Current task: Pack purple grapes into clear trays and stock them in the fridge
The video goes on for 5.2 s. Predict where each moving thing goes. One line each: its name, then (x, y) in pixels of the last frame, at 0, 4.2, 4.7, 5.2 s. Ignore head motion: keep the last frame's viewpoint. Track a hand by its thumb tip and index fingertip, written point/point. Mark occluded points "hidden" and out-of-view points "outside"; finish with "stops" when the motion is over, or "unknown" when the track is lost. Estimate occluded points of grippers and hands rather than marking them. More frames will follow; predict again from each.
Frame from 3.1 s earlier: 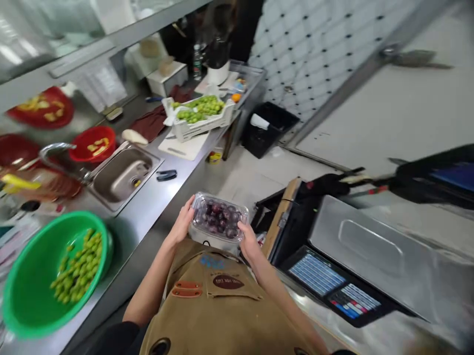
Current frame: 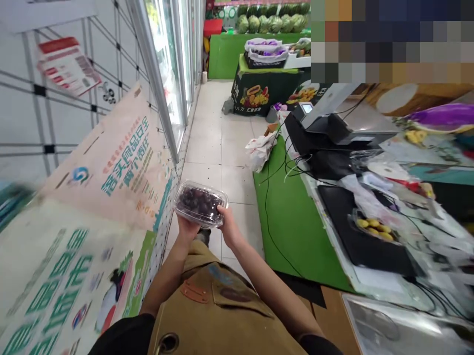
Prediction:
clear tray of purple grapes: (201, 203) (181, 101) (164, 109) (149, 139)
clear tray of purple grapes: hidden (183, 117) (188, 118) (193, 118)
left hand: (179, 201)/(195, 194) (179, 134)/(181, 129) unknown
right hand: (217, 203)/(215, 204) (178, 93)/(177, 104) (160, 110)/(161, 114) (145, 137)/(146, 140)

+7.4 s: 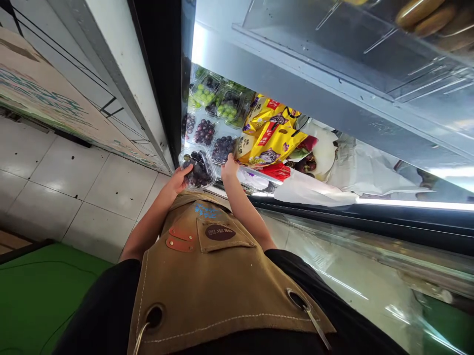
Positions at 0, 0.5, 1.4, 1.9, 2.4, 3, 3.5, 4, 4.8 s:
clear tray of purple grapes: (198, 170) (199, 170) (216, 137) (211, 124) (211, 124) (211, 124) hidden hidden hidden
glass fridge door: (370, 291) (370, 291) (370, 291) (370, 291) (398, 353) outside (299, 178) (299, 178) hidden
left hand: (194, 164)/(193, 165) (193, 162)/(192, 163) (210, 140)/(209, 148) (204, 148)/(204, 156) (212, 196)/(197, 204) outside/(155, 339) (217, 311)/(214, 292) outside outside

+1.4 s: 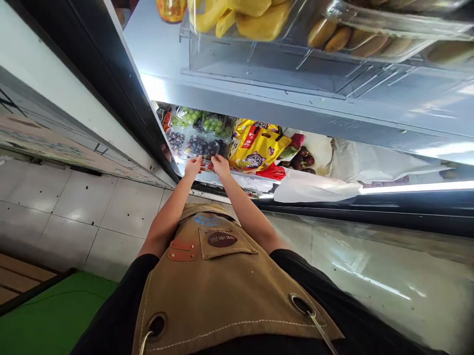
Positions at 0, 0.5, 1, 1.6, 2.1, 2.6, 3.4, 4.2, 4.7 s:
clear tray of purple grapes: (204, 151) (198, 140) (198, 140) (198, 140) hidden hidden hidden hidden hidden
glass fridge door: (378, 281) (378, 281) (413, 354) outside (275, 181) (275, 181) hidden hidden hidden
left hand: (203, 153)/(202, 160) (198, 161)/(199, 169) (209, 208)/(196, 217) outside (231, 332)/(227, 310) outside unknown
right hand: (208, 152)/(208, 153) (225, 209)/(223, 212) unknown

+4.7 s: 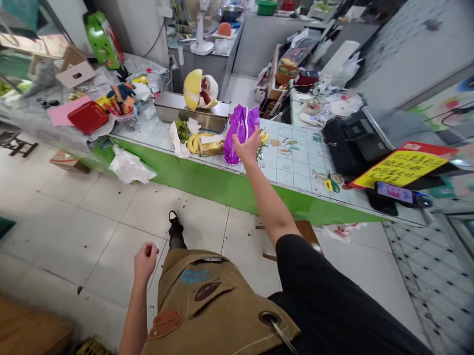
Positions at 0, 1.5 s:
left hand: (155, 245)/(155, 248) (259, 129)/(259, 121)

